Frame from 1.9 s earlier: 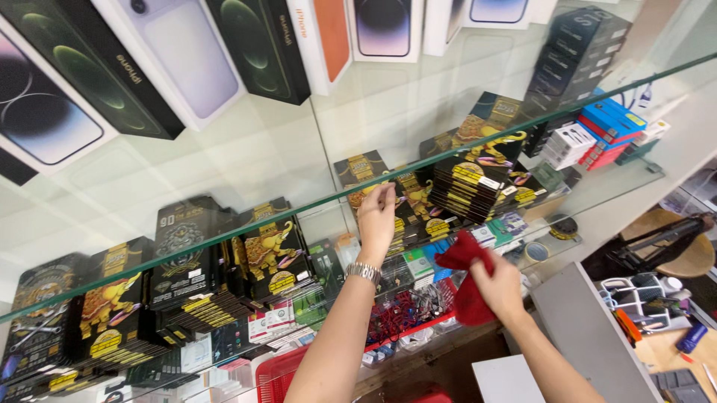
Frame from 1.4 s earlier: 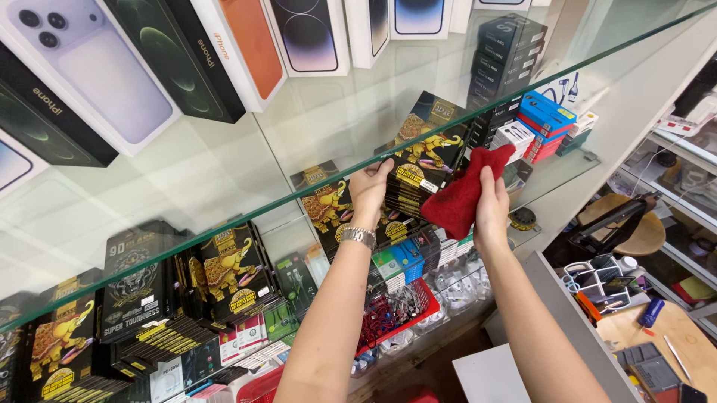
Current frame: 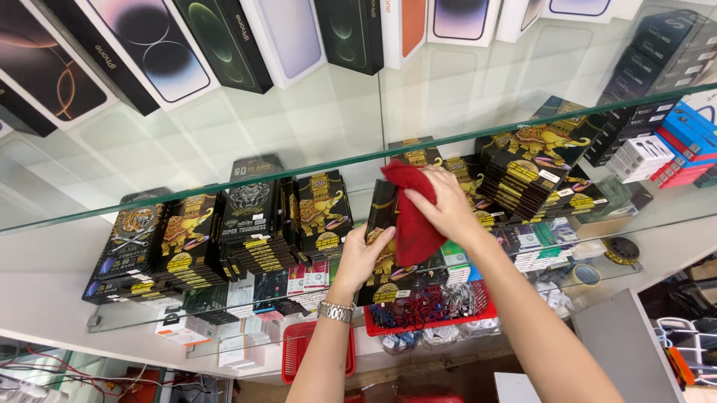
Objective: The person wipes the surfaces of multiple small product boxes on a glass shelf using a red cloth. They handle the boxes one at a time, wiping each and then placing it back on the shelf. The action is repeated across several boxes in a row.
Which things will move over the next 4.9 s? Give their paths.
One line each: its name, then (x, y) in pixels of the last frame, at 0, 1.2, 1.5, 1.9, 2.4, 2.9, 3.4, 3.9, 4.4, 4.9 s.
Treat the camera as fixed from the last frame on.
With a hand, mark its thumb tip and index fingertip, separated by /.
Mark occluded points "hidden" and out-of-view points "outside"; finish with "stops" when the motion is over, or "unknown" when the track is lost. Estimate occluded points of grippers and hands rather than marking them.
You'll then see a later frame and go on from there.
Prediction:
red cloth: (416, 215) (411, 222) (431, 180) (446, 190) (446, 190) (446, 190) (446, 190) (433, 187) (545, 271) (595, 211)
black and gold elephant boxes: (389, 246) (368, 214) (361, 221) (373, 224) (390, 228) (383, 218) (376, 210) stops
black and gold elephant boxes: (546, 143) (546, 143) (546, 143) (546, 143) (546, 143) (546, 143) (546, 143) (546, 143) (565, 143) (564, 166)
left hand: (392, 231)/(392, 231) (349, 210)/(367, 208) (340, 205)/(349, 202) (354, 208)/(340, 207) (374, 227)/(371, 225) (370, 256)/(371, 251) (367, 251)/(366, 247) (410, 192)/(412, 190) (565, 200)/(521, 137) (573, 234)/(530, 163)
right hand: (409, 194)/(410, 173) (424, 209)/(432, 190) (438, 168)/(456, 144) (409, 242)/(409, 226) (419, 249)/(415, 239) (398, 266)/(393, 242) (391, 246)/(381, 224) (437, 187)/(451, 168) (565, 239)/(544, 240) (596, 199)/(617, 179)

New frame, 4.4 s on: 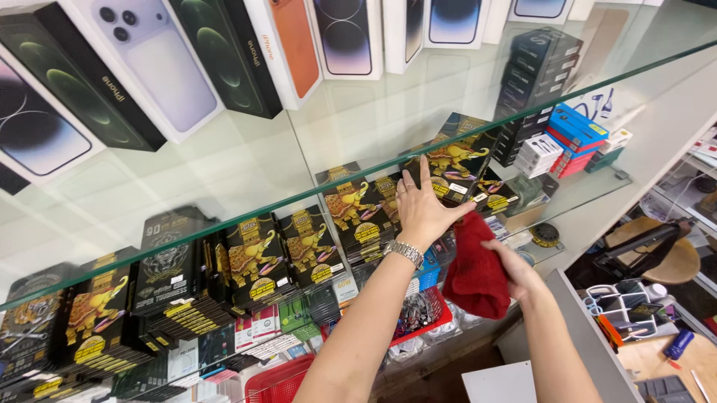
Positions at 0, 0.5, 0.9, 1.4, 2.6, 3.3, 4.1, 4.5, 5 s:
red cloth: (476, 270) (499, 209) (399, 238) (383, 204) (351, 265) (362, 261) (366, 215) (374, 207) (374, 207)
black and gold elephant boxes: (457, 157) (459, 179) (369, 235) (350, 281) (315, 245) (310, 255) (285, 259) (310, 260) (319, 265)
left hand: (470, 207)/(420, 157) (478, 241)/(429, 182) (341, 215)/(368, 215) (347, 274)/(345, 259) (327, 243)/(290, 243) (275, 239)/(288, 237) (236, 256)/(264, 238) (268, 255)/(277, 250) (332, 288)/(321, 274)
right hand: (481, 240)/(466, 243) (491, 203)/(506, 181) (397, 260)/(408, 226) (373, 202)/(378, 188) (339, 269)/(347, 244) (344, 259)/(344, 239) (363, 217)/(381, 191) (352, 256)/(351, 246) (355, 282)/(352, 268)

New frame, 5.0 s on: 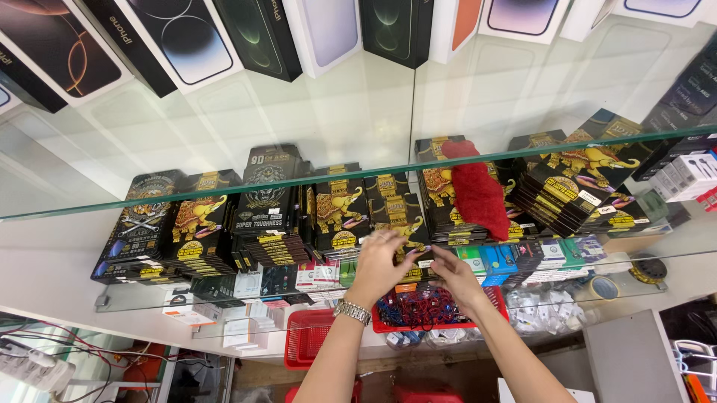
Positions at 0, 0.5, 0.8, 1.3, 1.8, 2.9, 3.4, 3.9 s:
red cloth: (477, 193) (477, 193) (477, 193) (490, 187) (642, 239) (451, 190) (460, 198) (475, 194)
black and gold elephant boxes: (400, 232) (395, 208) (395, 203) (401, 202) stops
black and gold elephant boxes: (587, 159) (587, 159) (587, 159) (587, 159) (607, 164) (441, 252) (437, 257) (441, 244)
left hand: (412, 258)/(403, 241) (398, 249)/(400, 226) (397, 250)/(398, 222) (461, 175)/(451, 149) (604, 221)/(568, 141) (433, 223)/(438, 226) (444, 248)/(438, 248) (454, 243)/(448, 242)
right hand: (434, 261)/(432, 245) (419, 256)/(410, 229) (417, 247)/(405, 225) (502, 191)/(513, 175) (701, 232)/(692, 223) (455, 205)/(471, 169) (466, 194)/(476, 181) (482, 191)/(496, 176)

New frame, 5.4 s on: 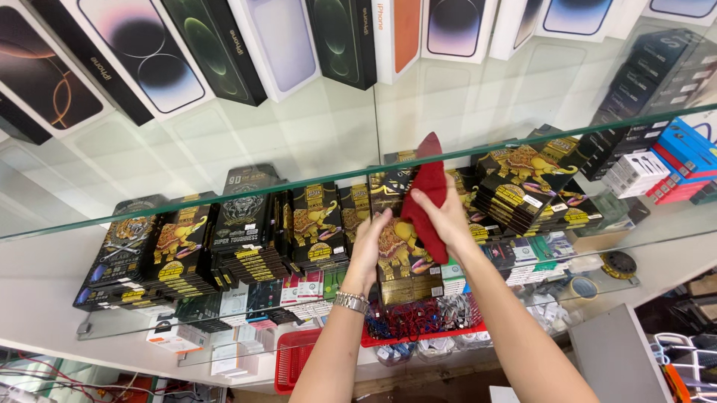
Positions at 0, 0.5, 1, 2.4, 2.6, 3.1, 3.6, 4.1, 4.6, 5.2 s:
red cloth: (429, 197) (404, 256) (440, 221) (429, 205) (429, 205) (426, 196) (492, 212) (572, 237) (508, 248) (414, 219)
black and gold elephant boxes: (402, 241) (356, 210) (346, 216) (363, 218) (363, 209) stops
black and gold elephant boxes: (531, 167) (531, 167) (531, 167) (531, 167) (531, 167) (531, 167) (531, 167) (544, 173) (465, 228) (408, 277)
left hand: (385, 212)/(395, 212) (365, 210)/(358, 203) (308, 208)/(334, 195) (359, 251)/(357, 233) (362, 251)/(360, 233) (365, 254)/(364, 240) (456, 195)/(445, 173) (553, 218)/(512, 152) (451, 183)/(469, 193) (397, 222)/(412, 223)
right hand: (423, 193)/(434, 175) (404, 263)/(410, 230) (445, 222)/(450, 200) (385, 258)/(374, 236) (386, 246)/(374, 225) (405, 195)/(424, 163) (507, 200)/(520, 195) (624, 223)/(601, 209) (508, 237)/(511, 216) (415, 227)/(422, 194)

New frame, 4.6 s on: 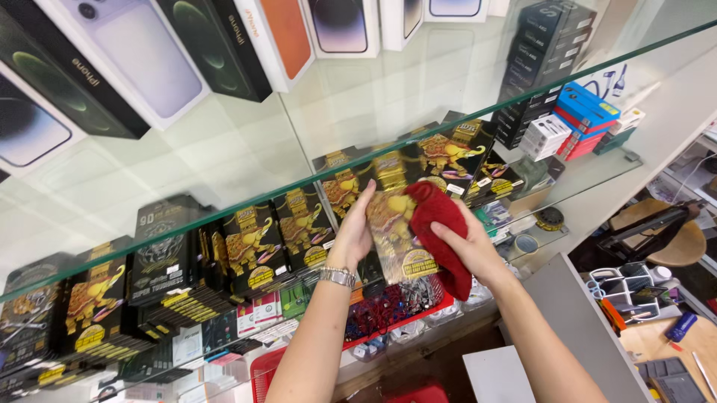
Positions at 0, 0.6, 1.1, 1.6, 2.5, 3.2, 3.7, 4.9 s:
red cloth: (439, 233) (344, 226) (356, 224) (381, 230) (376, 210) (398, 228) (405, 241) (376, 200)
black and gold elephant boxes: (398, 222) (356, 283) (352, 273) (346, 249) (352, 254) (336, 230) (362, 242) (310, 226)
left hand: (372, 183)/(394, 186) (328, 234)/(346, 228) (356, 252)/(357, 247) (340, 231)/(343, 223) (327, 218)/(331, 212) (284, 227)/(300, 220) (335, 214)/(308, 222) (292, 245)/(281, 229)
right hand: (433, 226)/(434, 204) (345, 235)/(343, 201) (348, 213)/(353, 201) (378, 217)/(376, 206) (365, 196)/(361, 191) (396, 211)/(384, 198) (373, 239)/(354, 239) (328, 225)/(331, 198)

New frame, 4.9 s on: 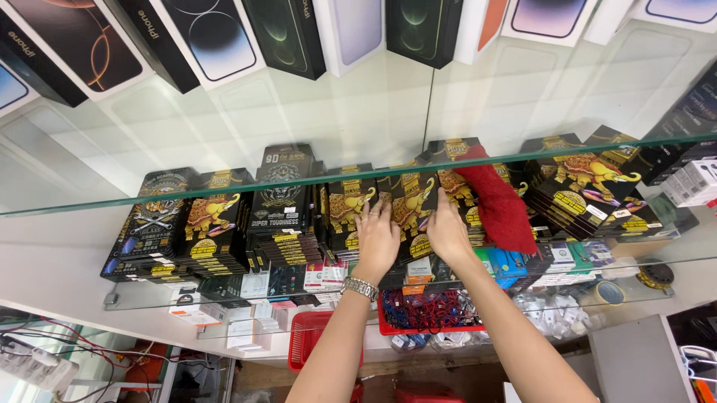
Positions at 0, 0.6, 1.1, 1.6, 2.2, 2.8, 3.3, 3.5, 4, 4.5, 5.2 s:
red cloth: (499, 204) (499, 204) (499, 204) (570, 195) (645, 229) (555, 248) (556, 184) (518, 184) (540, 218) (512, 247) (471, 196)
black and gold elephant boxes: (412, 208) (396, 194) (423, 200) stops
black and gold elephant boxes: (590, 174) (590, 174) (590, 174) (590, 174) (614, 186) (510, 183) (490, 251) (485, 275) (463, 244) (408, 209) (387, 228)
left hand: (393, 222)/(385, 202) (397, 251)/(388, 215) (421, 226)/(408, 200) (517, 185)/(502, 165) (638, 251)/(598, 170) (493, 192)/(505, 188) (493, 231)/(493, 232) (500, 253)/(500, 251) (454, 226)/(463, 234) (386, 198)/(396, 199) (371, 214)/(372, 212)
right hand: (435, 213)/(445, 188) (402, 224)/(413, 198) (428, 206)/(436, 186) (588, 197)/(593, 194) (648, 219)/(659, 214) (518, 253)/(544, 224) (556, 190)/(573, 174) (531, 192)/(536, 180) (541, 213)/(541, 202) (508, 260)/(513, 238) (469, 208)/(484, 183)

